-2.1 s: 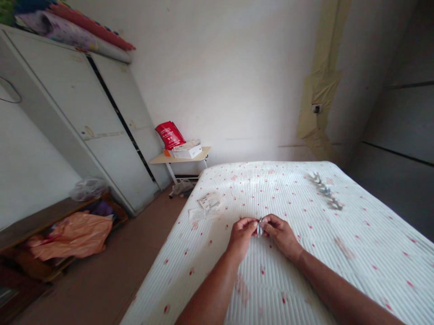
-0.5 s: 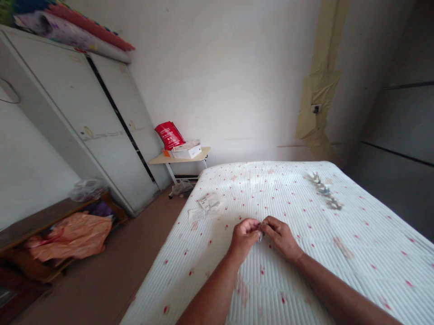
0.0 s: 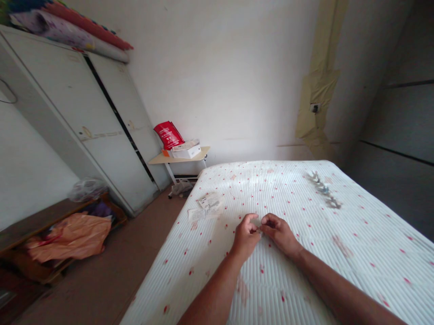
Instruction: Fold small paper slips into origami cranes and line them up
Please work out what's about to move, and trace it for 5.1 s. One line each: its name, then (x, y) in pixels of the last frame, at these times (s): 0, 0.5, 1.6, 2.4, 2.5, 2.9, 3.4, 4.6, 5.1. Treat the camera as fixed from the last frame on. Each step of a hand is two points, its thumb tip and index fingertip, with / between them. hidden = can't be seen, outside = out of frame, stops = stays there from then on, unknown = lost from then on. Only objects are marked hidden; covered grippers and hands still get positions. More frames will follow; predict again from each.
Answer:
small partly folded paper slip: (257, 223) (261, 232) (263, 234) stops
left hand: (259, 234)/(259, 218) (255, 234)/(261, 229) (259, 244)/(263, 235) (260, 244)/(263, 240) (261, 243)/(264, 241) (263, 245)/(267, 243) (263, 246)/(268, 242) (262, 247)/(269, 241) (262, 248)/(271, 239)
right hand: (262, 226)/(264, 227) (267, 229)/(265, 231) (270, 229)/(269, 228) (270, 233)/(265, 235) (270, 233)/(266, 235) (268, 233)/(266, 235) (271, 234)/(267, 235) (266, 231)/(264, 230) (270, 230)/(266, 229)

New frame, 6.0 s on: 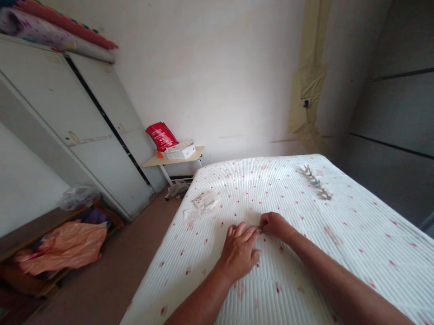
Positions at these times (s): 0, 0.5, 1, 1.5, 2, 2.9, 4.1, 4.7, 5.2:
left hand: (258, 250)/(261, 231) (251, 242)/(252, 239) (254, 235)/(257, 234) (254, 232)/(255, 235) (253, 231)/(253, 237) (253, 230)/(252, 236) (253, 236)/(255, 237) stops

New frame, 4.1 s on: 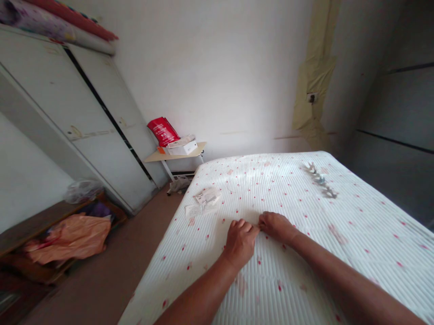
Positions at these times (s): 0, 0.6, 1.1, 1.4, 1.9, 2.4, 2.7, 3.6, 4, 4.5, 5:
left hand: (255, 234)/(257, 234) (257, 235)/(259, 234) (258, 235)/(260, 234) (258, 235)/(259, 234) (257, 235)/(260, 233) (255, 233)/(256, 233) (266, 238)/(258, 232) (246, 231)/(253, 232) (248, 232)/(250, 236) stops
right hand: (261, 223)/(263, 226) (263, 226)/(262, 226) (266, 225)/(264, 223) (261, 225)/(262, 222) (266, 226)/(262, 223) (269, 227)/(262, 232) (270, 226)/(259, 227) (257, 230)/(253, 232) (257, 229)/(256, 235) stops

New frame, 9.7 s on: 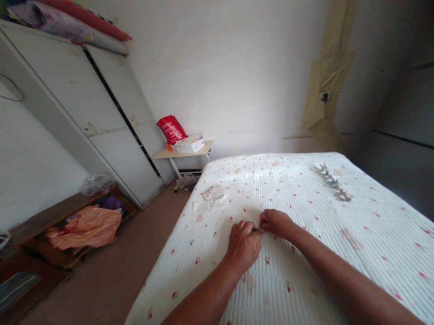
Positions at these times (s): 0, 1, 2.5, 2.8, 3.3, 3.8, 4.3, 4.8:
right hand: (265, 226)/(263, 227) (264, 228)/(262, 229) (264, 229)/(264, 233) (264, 230)/(264, 236) (267, 231)/(262, 236) (270, 223)/(267, 225) (269, 231)/(264, 230) (266, 228)/(262, 231)

